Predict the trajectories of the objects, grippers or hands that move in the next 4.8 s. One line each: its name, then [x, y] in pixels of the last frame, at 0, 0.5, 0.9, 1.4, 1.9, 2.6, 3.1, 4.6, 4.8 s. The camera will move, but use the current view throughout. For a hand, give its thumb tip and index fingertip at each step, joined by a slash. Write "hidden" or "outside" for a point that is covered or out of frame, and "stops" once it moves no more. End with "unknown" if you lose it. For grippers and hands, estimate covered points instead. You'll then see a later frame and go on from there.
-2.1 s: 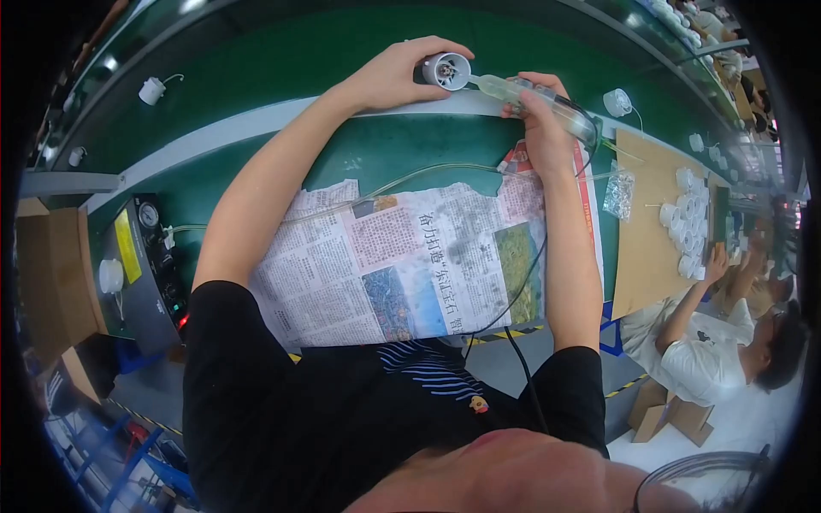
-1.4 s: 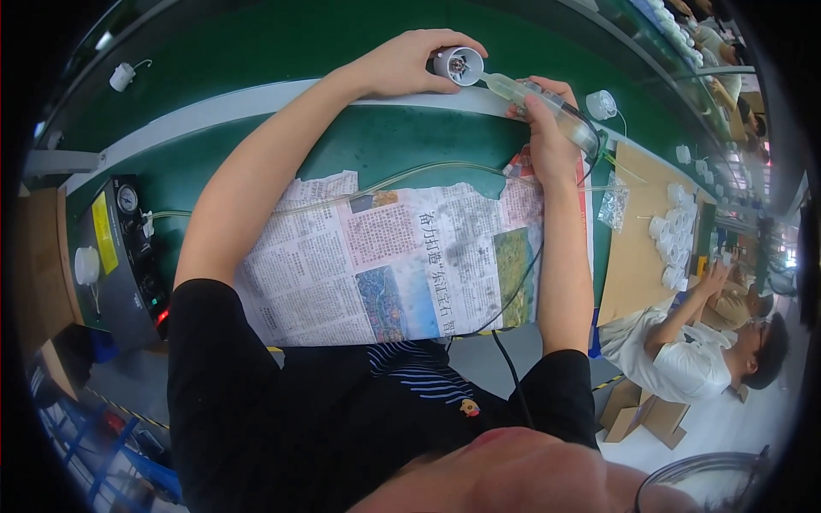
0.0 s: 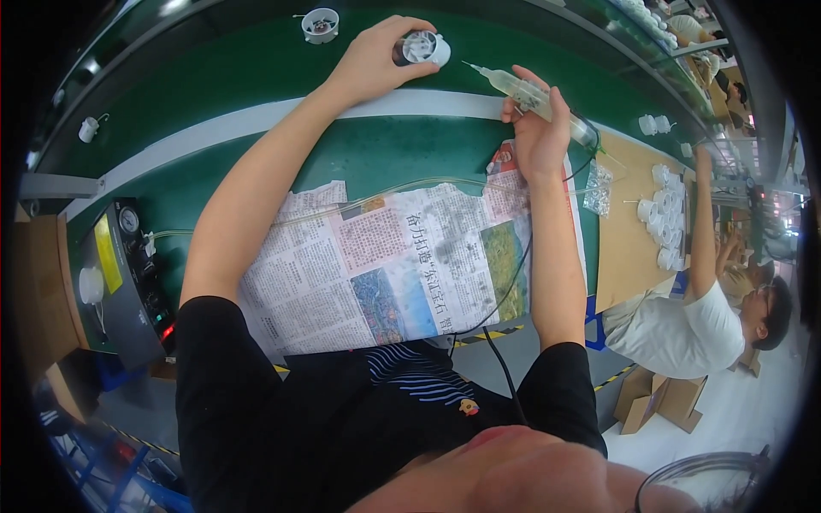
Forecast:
clear glue dispensing syringe: [534, 97] [526, 98] [517, 102] [521, 107] [513, 107] [517, 106] [508, 100] [561, 102] [541, 94]
white round plastic housing: [422, 49] [433, 72] [433, 71] [439, 76] [410, 39] outside stops
white round plastic housing: [648, 124] [648, 124] [648, 124] [648, 124] [648, 124] [648, 124] [648, 124] [648, 124] [603, 93]
left hand: [431, 67]/[431, 31] [427, 88]/[448, 58] [421, 89]/[445, 56] [422, 92]/[447, 62] [400, 75]/[417, 40] [399, 67]/[409, 55] [396, 66]/[405, 55] unknown
right hand: [554, 89]/[515, 67] [537, 89]/[517, 73] [515, 89]/[506, 79] [508, 93]/[504, 83] [517, 97]/[507, 86] [512, 86]/[503, 81] [506, 85]/[497, 80] [566, 87]/[559, 77] [558, 81]/[544, 65]

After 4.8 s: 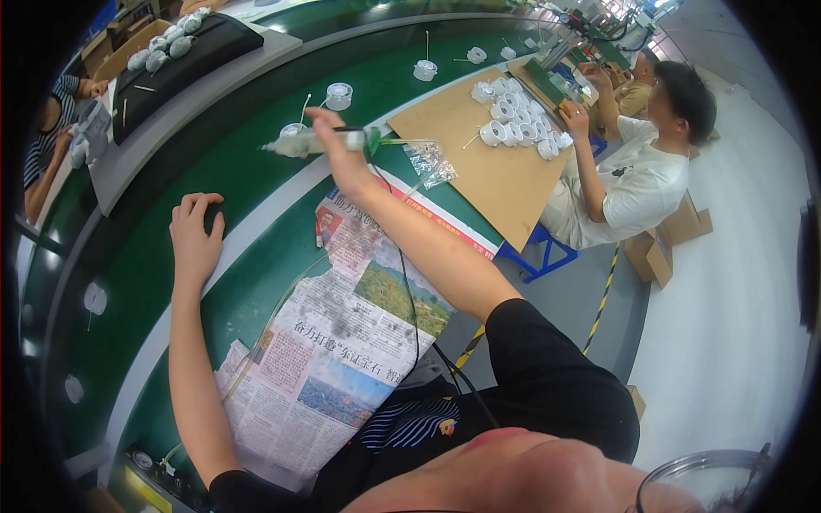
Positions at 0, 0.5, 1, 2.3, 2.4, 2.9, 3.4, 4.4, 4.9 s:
clear glue dispensing syringe: [318, 142] [296, 171] [295, 174] [304, 171] [304, 171] [308, 162] [302, 169] [308, 163] [309, 164]
white round plastic housing: [294, 136] [220, 187] [220, 199] [234, 202] [234, 201] [194, 213] [161, 224] stops
white round plastic housing: [339, 96] [339, 96] [339, 96] [339, 96] [339, 96] [339, 96] [201, 214] [214, 200] [228, 201]
left hand: [216, 215]/[215, 200] [223, 208]/[212, 174] [225, 208]/[216, 179] [248, 215]/[236, 178] [248, 215]/[236, 178] [201, 202]/[186, 169] [212, 207]/[200, 171] [231, 200]/[223, 177] [240, 206]/[231, 198]
right hand: [318, 122]/[305, 116] [291, 151]/[271, 168] [290, 153]/[270, 173] [281, 175]/[280, 162] [280, 176]/[280, 161] [294, 157]/[289, 150] [286, 164]/[283, 157] [296, 154]/[288, 152] [287, 166]/[284, 155]

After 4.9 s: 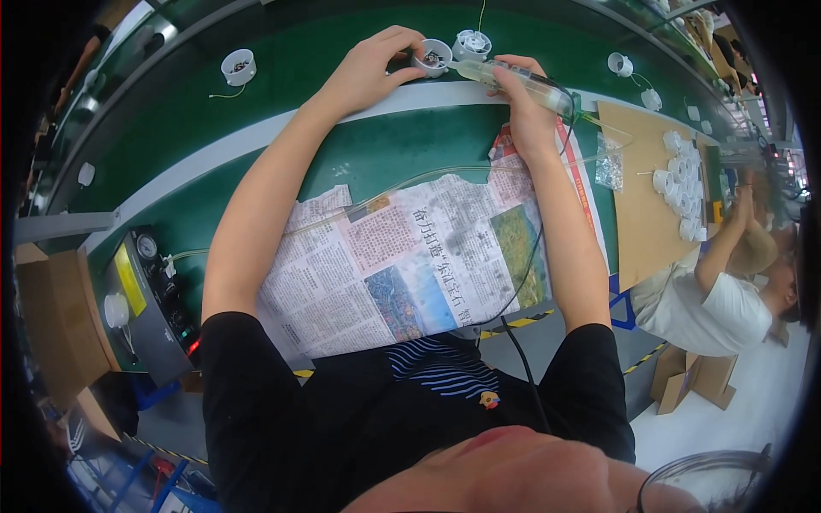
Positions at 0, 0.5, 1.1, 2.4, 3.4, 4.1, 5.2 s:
white round plastic housing: [431, 56] [428, 59] [368, 24] [127, 117] stops
white round plastic housing: [471, 46] [471, 46] [471, 46] [420, 65] [229, 51] stops
white round plastic housing: [620, 64] [620, 64] [620, 64] [620, 64] [620, 64] [620, 64] [437, 35]
left hand: [420, 72]/[415, 58] [422, 72]/[421, 61] [392, 42]/[395, 12] [419, 80]/[431, 42] [400, 68]/[413, 39] [397, 67]/[408, 41] [412, 75]/[431, 48]
right hand: [497, 70]/[495, 58] [494, 73]/[497, 61] [526, 63]/[520, 55] [488, 72]/[489, 60] [504, 62]/[500, 56] [517, 62]/[513, 57] [516, 64]/[512, 61]

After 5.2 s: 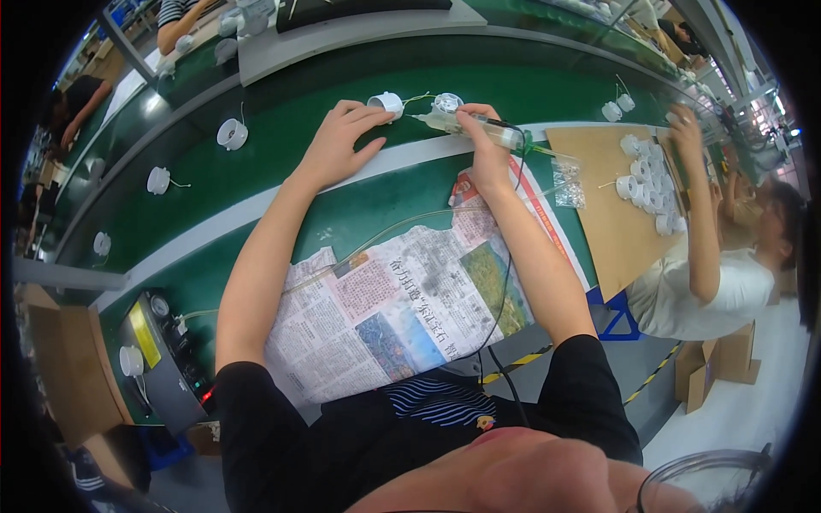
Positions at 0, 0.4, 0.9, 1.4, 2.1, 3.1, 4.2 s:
clear glue dispensing syringe: [472, 127] [478, 127] [454, 135] [452, 138] [476, 122] [461, 138] [470, 131]
white round plastic housing: [385, 106] [354, 128] [353, 141] [342, 143] [150, 167] stops
white round plastic housing: [446, 105] [446, 105] [446, 105] [446, 105] [372, 131] [373, 137] [315, 105]
left hand: [376, 142]/[389, 115] [378, 135]/[375, 103] [391, 149]/[389, 99] [392, 151]/[392, 97] [364, 130]/[399, 112] [386, 149]/[393, 113] [344, 111]/[348, 84]
right hand: [461, 115]/[458, 112] [464, 113]/[460, 108] [432, 133]/[434, 118] [430, 135]/[434, 121] [479, 110]/[468, 104] [441, 128]/[441, 118] [457, 120]/[454, 113]

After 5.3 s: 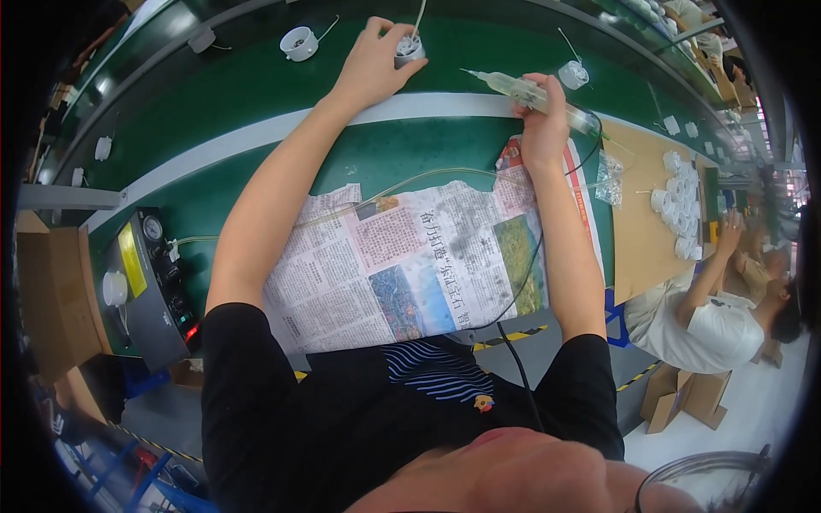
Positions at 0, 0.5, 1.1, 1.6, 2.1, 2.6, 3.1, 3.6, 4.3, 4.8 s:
clear glue dispensing syringe: [534, 97] [527, 95] [519, 98] [526, 100] [518, 98] [521, 100] [514, 99] [514, 98] [516, 97] [508, 97]
white round plastic housing: [408, 50] [434, 67] [433, 70] [421, 29] [414, 21] stops
white round plastic housing: [573, 74] [573, 74] [573, 74] [573, 74] [573, 74] [573, 74] [446, 47] [439, 69] [441, 72] [461, 26]
left hand: [419, 61]/[412, 30] [434, 84]/[449, 50] [430, 87]/[447, 53] [418, 58]/[425, 19] [422, 75]/[442, 50] [428, 78]/[448, 39] [421, 64]/[426, 29] [435, 87]/[447, 52] [437, 91]/[447, 54] [405, 49]/[417, 22]
right hand: [553, 78]/[529, 76] [516, 79]/[508, 72] [495, 85]/[499, 75] [519, 80]/[514, 74] [514, 78]/[508, 77] [511, 80]/[508, 79] [509, 81]/[505, 79] [495, 85]/[498, 73] [488, 87]/[497, 74] [491, 80]/[496, 74]

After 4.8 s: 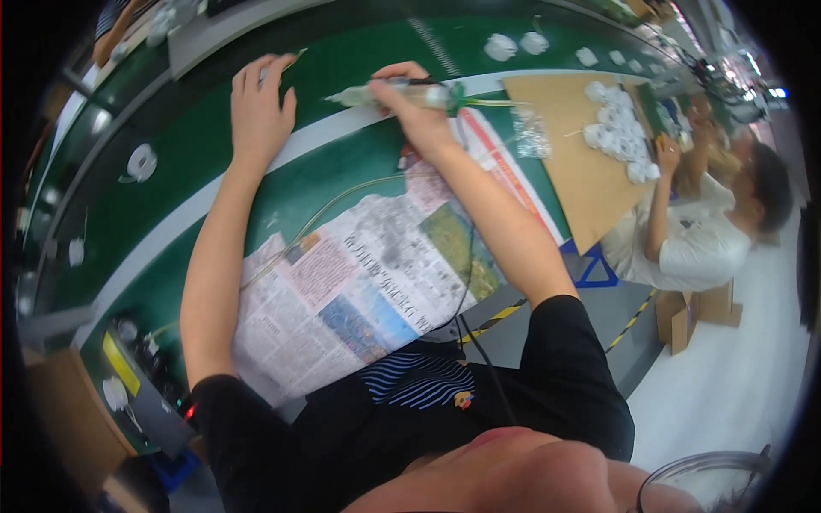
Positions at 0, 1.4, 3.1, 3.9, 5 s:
white round plastic housing: [268, 74] [112, 204] stops
white round plastic housing: [500, 47] [500, 47] [500, 47] [317, 79] [295, 111]
left hand: [286, 86]/[287, 57] [301, 104]/[305, 92] [304, 103]/[307, 85] [308, 105]/[313, 68] [330, 116]/[326, 75]

